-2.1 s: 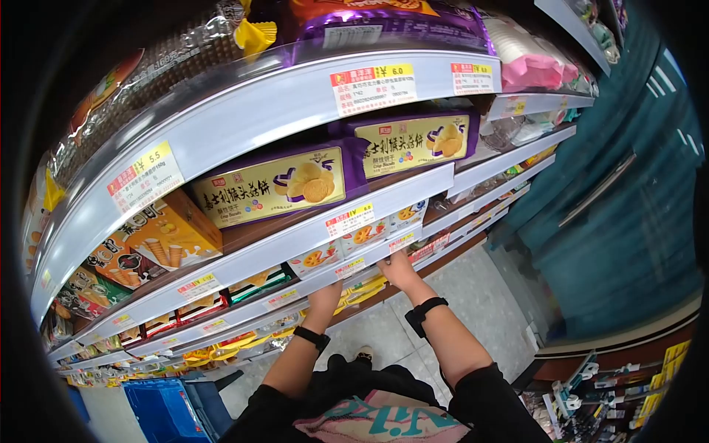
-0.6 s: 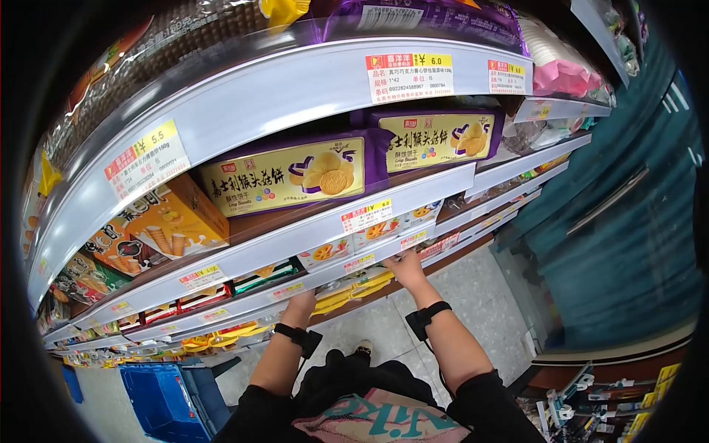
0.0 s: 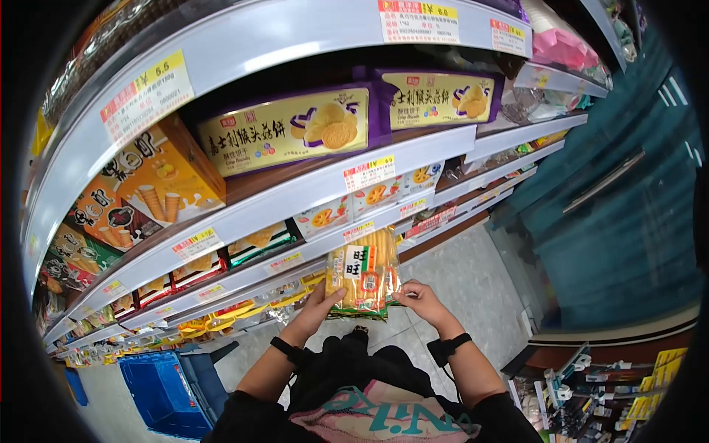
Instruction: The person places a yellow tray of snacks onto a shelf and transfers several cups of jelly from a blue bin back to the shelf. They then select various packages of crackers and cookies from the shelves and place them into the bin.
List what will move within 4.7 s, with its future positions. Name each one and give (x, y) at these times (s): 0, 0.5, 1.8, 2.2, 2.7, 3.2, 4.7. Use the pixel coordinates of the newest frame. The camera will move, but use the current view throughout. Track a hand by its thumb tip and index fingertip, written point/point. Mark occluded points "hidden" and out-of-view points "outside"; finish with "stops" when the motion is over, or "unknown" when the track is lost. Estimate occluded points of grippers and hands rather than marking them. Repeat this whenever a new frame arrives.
stack of orange rice cracker bags: (363, 271) (386, 345) outside outside outside outside (168, 388)
left hand: (342, 290)/(336, 275) (366, 365)/(370, 344) outside outside outside outside (174, 402)/(173, 394)
right hand: (394, 297)/(396, 300) (397, 380)/(395, 373) outside outside outside outside outside

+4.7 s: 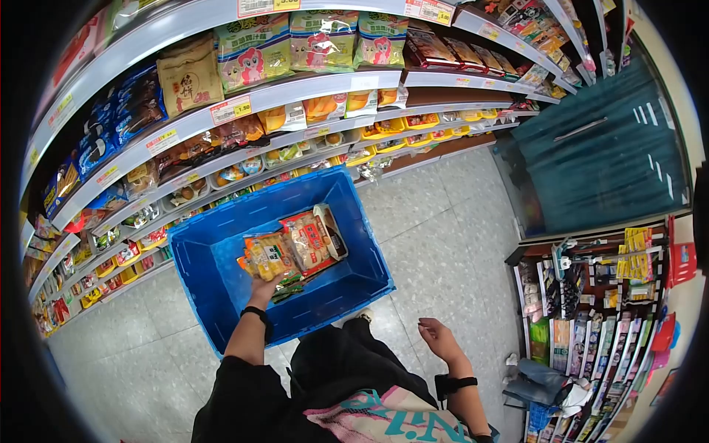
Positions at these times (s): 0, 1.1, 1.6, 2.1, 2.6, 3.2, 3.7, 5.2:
stack of orange rice cracker bags: (269, 258) (311, 232) (310, 232) (313, 234) (311, 228) stops
left hand: (283, 276)/(271, 268) (319, 254)/(307, 245) (326, 259)/(292, 237) (315, 252)/(307, 252) (316, 240)/(308, 238) (320, 236)/(315, 234) (313, 243)/(302, 234) (328, 252)/(320, 242)

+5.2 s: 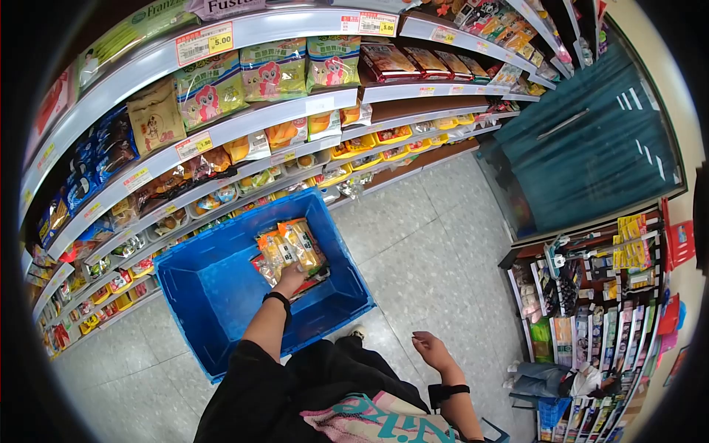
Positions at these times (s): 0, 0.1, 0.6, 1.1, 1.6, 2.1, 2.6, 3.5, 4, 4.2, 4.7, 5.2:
left hand: (307, 273)/(300, 263) (303, 274)/(296, 266) (301, 325)/(301, 319) (288, 360)/(285, 349) (281, 360)/(278, 351) (281, 361)/(279, 352) (278, 355)/(268, 344) (417, 230)/(416, 222) (462, 119)/(463, 113) (458, 86)/(464, 74) (440, 76)/(438, 65) (440, 76)/(440, 65)
right hand: (413, 341)/(415, 336) (412, 339)/(413, 333) (375, 322)/(372, 311) (359, 326)/(358, 323) (355, 328)/(351, 308) (357, 333)/(351, 310) (389, 316)/(385, 304) (467, 303)/(465, 299) (481, 254)/(478, 251) (479, 233)/(476, 232) (474, 207)/(472, 206) (475, 198)/(472, 197)

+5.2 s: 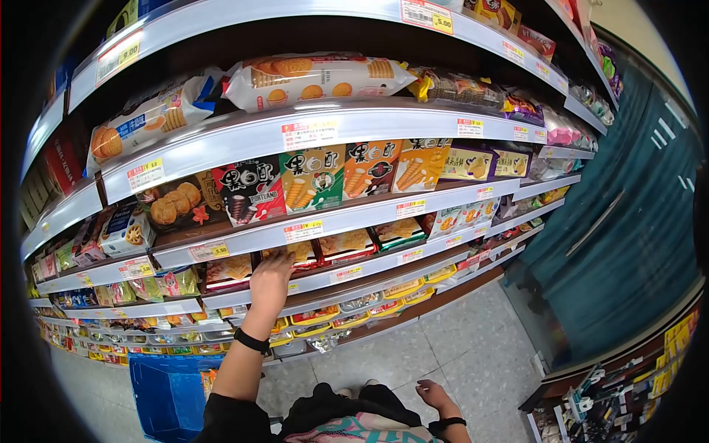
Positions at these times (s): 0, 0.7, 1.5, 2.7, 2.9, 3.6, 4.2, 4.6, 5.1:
bright red cracker pack: (291, 257) (290, 258) (290, 259) (345, 242) (344, 242) (337, 244) (374, 302) (402, 327) (398, 339)
bright red cracker pack: (347, 245) (347, 245) (347, 245) (352, 254) (351, 254) (344, 256) (372, 308) (402, 330) (398, 343)
maroon cracker pack: (228, 270) (228, 270) (228, 270) (228, 270) (228, 270) (228, 270) (228, 270) (232, 272) (261, 271)
left hand: (292, 270)/(291, 256) (293, 271)/(292, 257) (292, 267)/(292, 256) (344, 262)/(323, 231) (343, 261)/(324, 230) (337, 260)/(324, 234) (359, 332)/(365, 295) (248, 286)/(240, 261) (276, 291)/(281, 283)
right hand: (416, 388)/(419, 383) (424, 367)/(425, 362) (429, 374)/(430, 370) (432, 383)/(434, 379) (429, 382)/(431, 378) (416, 345)/(414, 338) (390, 308)/(384, 291) (416, 333)/(413, 320) (406, 342)/(404, 329)

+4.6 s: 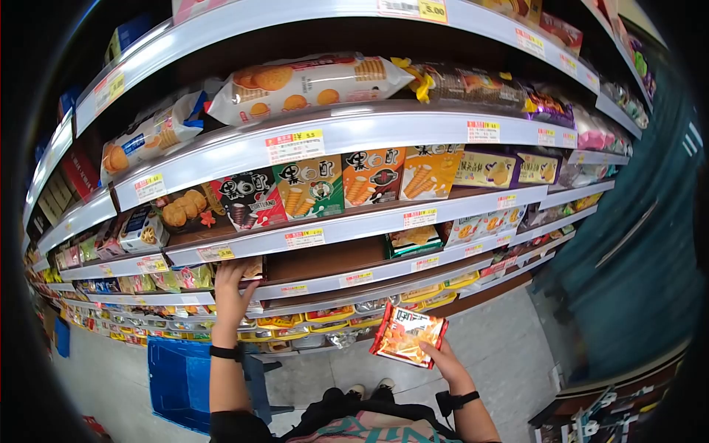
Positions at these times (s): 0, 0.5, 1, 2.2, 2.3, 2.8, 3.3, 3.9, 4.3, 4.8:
bright red cracker pack: (409, 336) (403, 348) (391, 370) (374, 381) (376, 382) (367, 394) (388, 434) outside outside (268, 442)
bright red cracker pack: (409, 339) (403, 352) hidden hidden hidden hidden hidden hidden hidden outside
maroon cracker pack: (244, 270) (267, 273) (379, 341) (384, 355) (383, 355) (380, 369) (387, 406) outside outside (219, 431)
maroon cracker pack: hidden hidden hidden (251, 264) (252, 262) (316, 327) (375, 420) outside outside (200, 433)
left hand: (256, 285)/(249, 261) (278, 293)/(283, 286) (362, 369)/(373, 348) (266, 265)/(243, 244) (266, 264)/(243, 241) (304, 330)/(320, 319) (354, 437)/(358, 399) outside outside (213, 428)/(219, 419)
right hand: (421, 344)/(421, 330) (409, 353)/(410, 338) (397, 353)/(396, 344) (397, 368)/(398, 356) (397, 370)/(398, 356) (392, 385)/(395, 371) (395, 414)/(401, 395) outside outside outside/(283, 439)

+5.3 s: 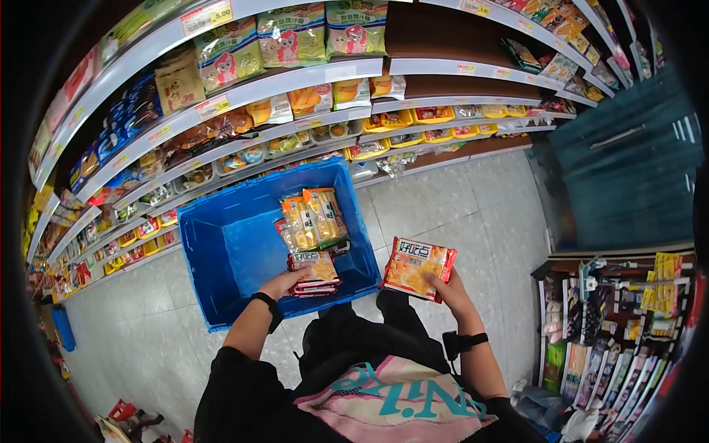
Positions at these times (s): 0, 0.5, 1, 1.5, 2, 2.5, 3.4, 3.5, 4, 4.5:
bright red cracker pack: (420, 269) (435, 282) (438, 289) (437, 296) (424, 290) (390, 281) (273, 272) (277, 275) (287, 268) (273, 253)
bright red cracker pack: (420, 272) (434, 285) (438, 292) (437, 299) (423, 293) (390, 284) (274, 260) (278, 266) (288, 262) (270, 247)
maroon cracker pack: (316, 284) (334, 279) (331, 278) (333, 275) (327, 276) stops
maroon cracker pack: (314, 269) (330, 263) (331, 262) (331, 262) (334, 256) stops
left hand: (310, 267)/(310, 274) (325, 258)/(329, 267) (321, 260)/(326, 270) (317, 257)/(318, 262) (315, 253)/(311, 265) (334, 270)/(330, 251) (271, 284)/(264, 254) (273, 289)/(269, 261) (286, 281)/(282, 258) (276, 263)/(259, 249)
right hand: (427, 274)/(432, 263) (442, 288)/(449, 278) (445, 295)/(452, 287) (444, 300)/(453, 293) (432, 295)/(440, 286) (397, 286)/(408, 271) (394, 289)/(396, 272) (399, 292)/(402, 277) (417, 304)/(420, 294) (420, 305)/(421, 296)

